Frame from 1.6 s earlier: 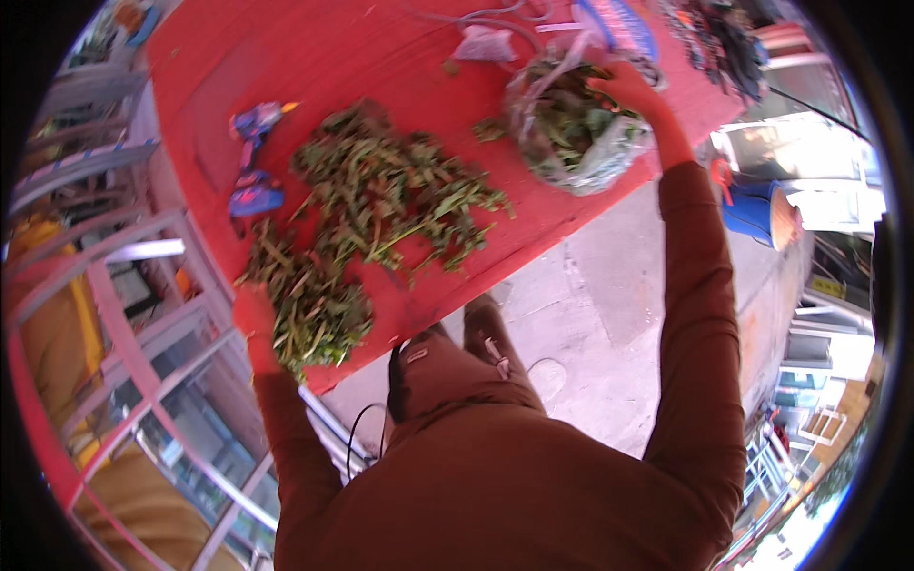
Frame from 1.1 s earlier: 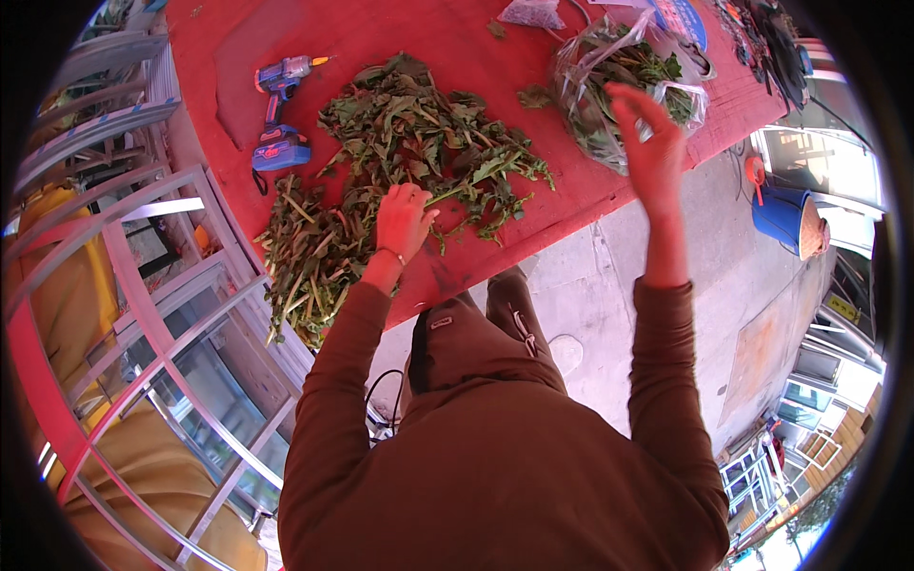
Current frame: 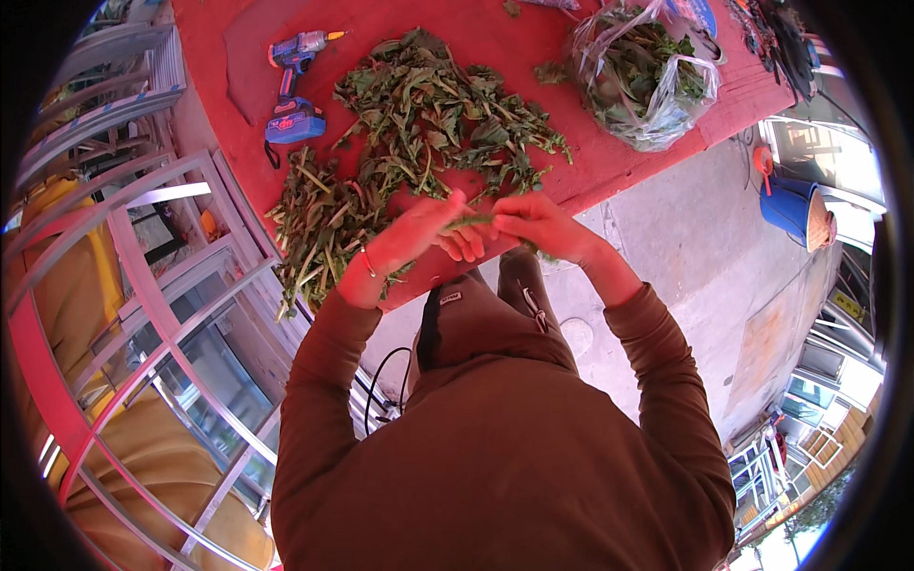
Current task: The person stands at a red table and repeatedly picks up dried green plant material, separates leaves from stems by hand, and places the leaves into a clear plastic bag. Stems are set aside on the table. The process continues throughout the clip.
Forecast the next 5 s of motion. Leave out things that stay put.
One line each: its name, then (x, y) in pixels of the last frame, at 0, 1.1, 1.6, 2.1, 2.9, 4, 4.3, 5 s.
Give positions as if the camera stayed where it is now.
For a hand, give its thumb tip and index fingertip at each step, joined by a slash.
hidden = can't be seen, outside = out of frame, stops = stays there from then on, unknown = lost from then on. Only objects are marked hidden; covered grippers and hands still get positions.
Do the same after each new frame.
small green sprig: (478, 221) (518, 181) hidden hidden hidden hidden hidden hidden
sprig with a long leaf: hidden hidden hidden hidden hidden (467, 129) (461, 152) (481, 226)
left hand: (458, 190)/(484, 232) (496, 146)/(519, 157) (434, 168)/(443, 189) (306, 213)/(295, 211) (429, 158)/(437, 159) (421, 171)/(443, 163) (433, 188)/(445, 191) (471, 236)/(470, 229)
right hand: (497, 225)/(497, 239) (529, 207)/(524, 217) (610, 164)/(601, 169) (666, 37)/(669, 44) (498, 166)/(487, 163) (533, 201)/(526, 201) (564, 192)/(555, 189) (487, 228)/(490, 228)

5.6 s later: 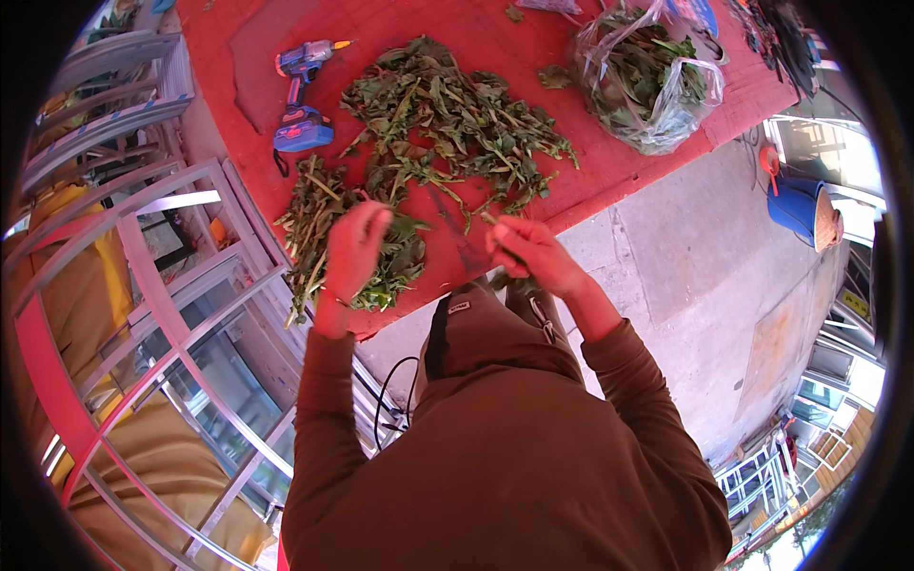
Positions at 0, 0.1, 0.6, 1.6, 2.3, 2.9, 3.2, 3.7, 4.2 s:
sprig with a long leaf: (507, 254) (540, 239) (554, 249) (530, 226) (711, 53) hidden hidden hidden hidden
thin pale green stem: (447, 193) (447, 193) (447, 193) (447, 193) (447, 193) (447, 193) (448, 200) (380, 230) hidden
left hand: (391, 218)/(392, 215) (340, 214)/(337, 203) (410, 172)/(411, 167) (442, 164)/(435, 145) (471, 204)/(476, 187) (424, 205)/(431, 196) (430, 197)/(440, 184) (366, 224)/(375, 209) (461, 191)/(462, 184)
right hand: (498, 233)/(499, 254) (527, 211)/(524, 223) (560, 208)/(540, 214) (535, 190)/(529, 204) (740, 36)/(705, 33) (655, 27)/(664, 12) (589, 114)/(588, 108) (499, 198)/(497, 172) (498, 203)/(491, 182)

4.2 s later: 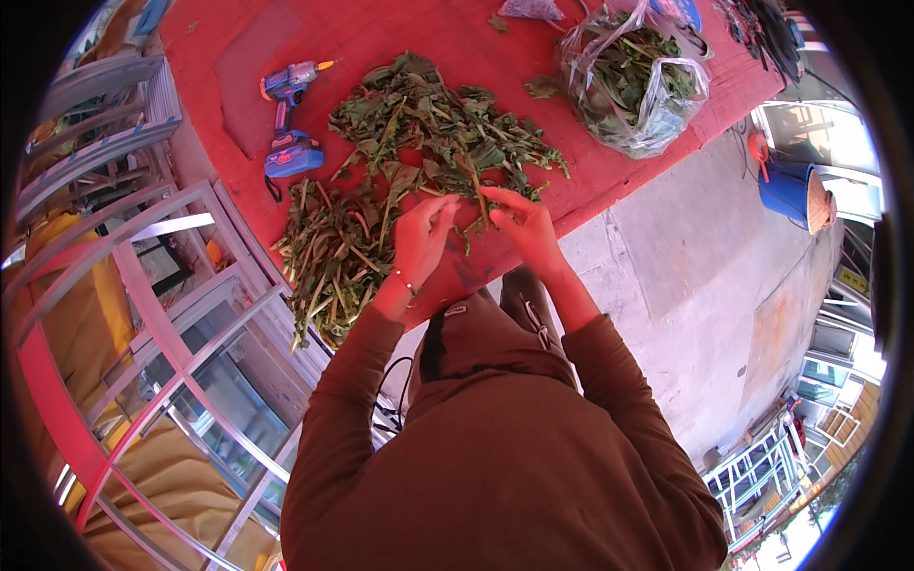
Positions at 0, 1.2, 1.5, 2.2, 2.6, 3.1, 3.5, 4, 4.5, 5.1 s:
dark leafy sprig: (478, 193) (490, 268) (472, 259) (495, 354) (604, 221) (581, 242) (582, 241) (551, 237) (511, 172) (660, 44)
thin green sprig: hidden hidden hidden hidden hidden (363, 118) (353, 115) (356, 159) (511, 154) hidden
left hand: (454, 208)/(455, 201) (463, 250)/(468, 265) (451, 245)/(459, 262) (469, 357)/(455, 354) (364, 188)/(359, 175) (368, 103)/(359, 107) (360, 115)/(354, 116) (370, 163)/(367, 171) (507, 180)/(502, 165) (512, 210)/(510, 194)
right hand: (492, 219)/(483, 198) (493, 247)/(497, 268) (487, 242)/(488, 265) (522, 358)/(528, 352) (602, 213)/(596, 228) (581, 223)/(573, 239) (584, 220)/(571, 236) (548, 203)/(542, 216) (511, 157)/(494, 164) (651, 20)/(646, 29)

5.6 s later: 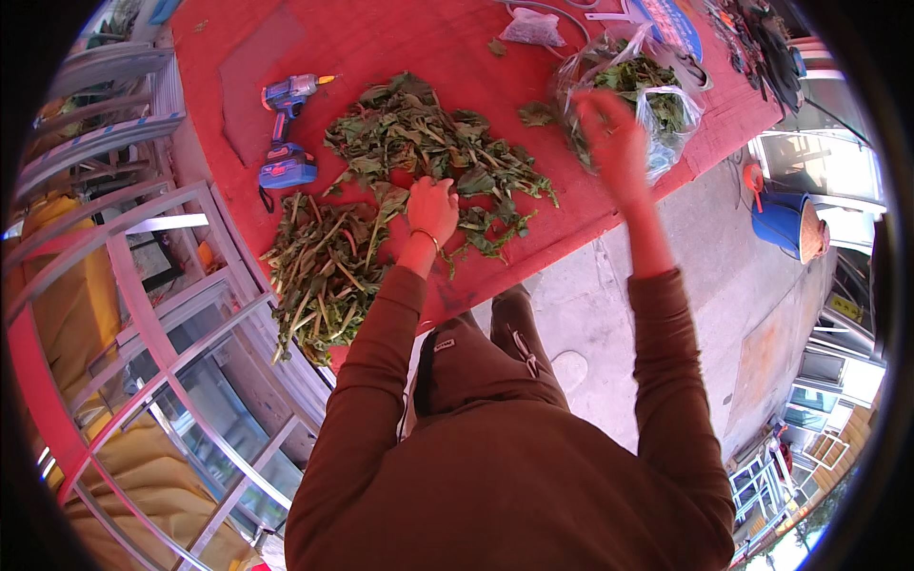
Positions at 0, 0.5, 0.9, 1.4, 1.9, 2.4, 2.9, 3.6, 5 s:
thick stalk with broad leaves: hidden (449, 194) (496, 188) (446, 215) (455, 253) (457, 267) (455, 246) (457, 239) hidden
left hand: (451, 194)/(449, 179) (460, 258)/(470, 244) (415, 235)/(424, 226) (452, 230)/(457, 219) (457, 262)/(465, 251) (464, 266)/(463, 267) (426, 200)/(440, 195) (440, 214)/(455, 212) (365, 165)/(378, 163)
right hand: (582, 104)/(580, 92) (447, 199)/(443, 200) (504, 173)/(487, 184) (466, 254)/(466, 240) (480, 255)/(462, 225) (474, 266)/(475, 258) (526, 201)/(508, 220) (502, 196)/(475, 202) (567, 221)/(544, 226)

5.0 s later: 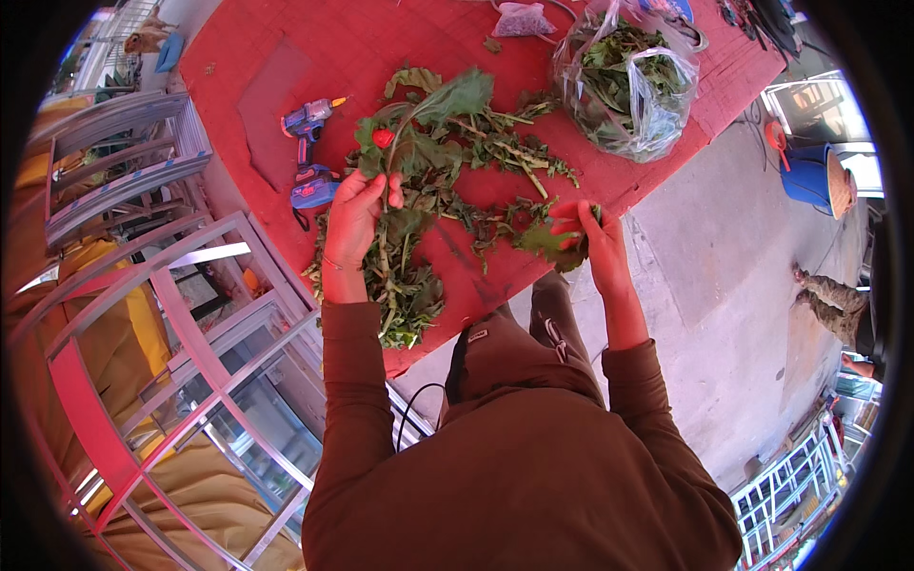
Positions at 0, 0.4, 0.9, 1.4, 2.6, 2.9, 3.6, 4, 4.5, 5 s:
large leaf on a long stem: (436, 108) (467, 202) (513, 303) (635, 225) (657, 109) hidden hidden hidden hidden hidden
long leafy stalk: hidden hidden hidden hidden hidden hidden (429, 109) (424, 120) (423, 121) (453, 160)
left hand: (381, 174)/(392, 171) (448, 226)/(458, 226) (472, 268)/(486, 276) (390, 262)/(381, 244) (684, 192)/(684, 174) (683, 196)/(682, 183) (455, 183)/(446, 169) (441, 218)/(432, 209) (429, 161)/(441, 175) (447, 222)/(443, 231)
right hand: (582, 199)/(562, 207) (515, 210)/(503, 187) (495, 271)/(488, 283) (664, 164)/(647, 171) (662, 66)/(666, 45) (606, 46)/(598, 33) (602, 95)/(593, 83) (521, 183)/(521, 166) (495, 262)/(485, 245) (462, 209)/(446, 183)

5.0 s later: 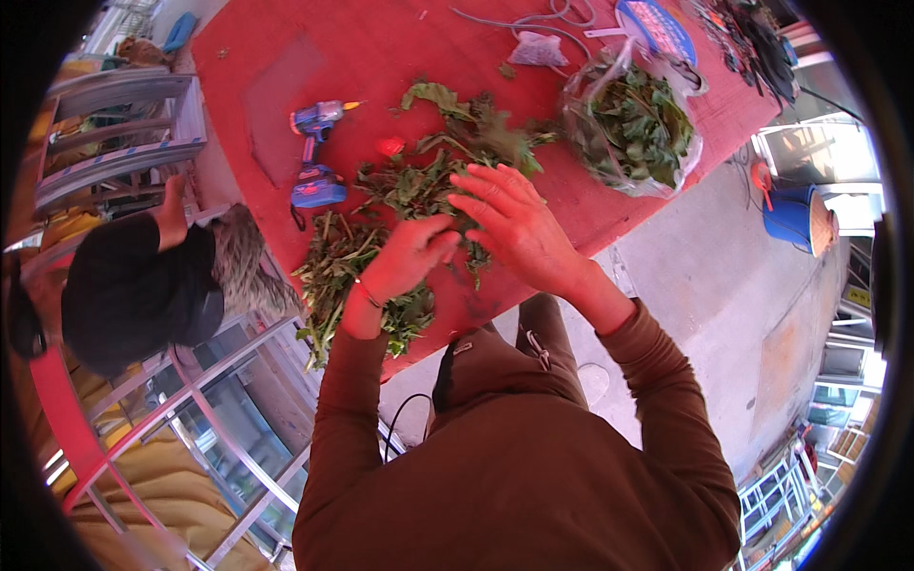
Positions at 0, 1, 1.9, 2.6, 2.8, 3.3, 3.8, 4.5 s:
curved stalk with pale leaves: (454, 111) (454, 111) (454, 111) (483, 111) (464, 130) (452, 149) (488, 249) (562, 248)
left hand: (456, 236)/(450, 245) (361, 259)/(352, 253) (462, 202)/(472, 197) (411, 248)/(409, 236) (460, 191)/(465, 184) (455, 200)/(475, 199) (483, 260)/(474, 253) (380, 240)/(377, 249)
right hand: (476, 226)/(465, 199) (523, 200)/(530, 215) (497, 246)/(488, 232) (514, 169)/(511, 154) (499, 218)/(494, 198) (565, 220)/(563, 198) (503, 265)/(504, 256) (568, 178)/(553, 200)

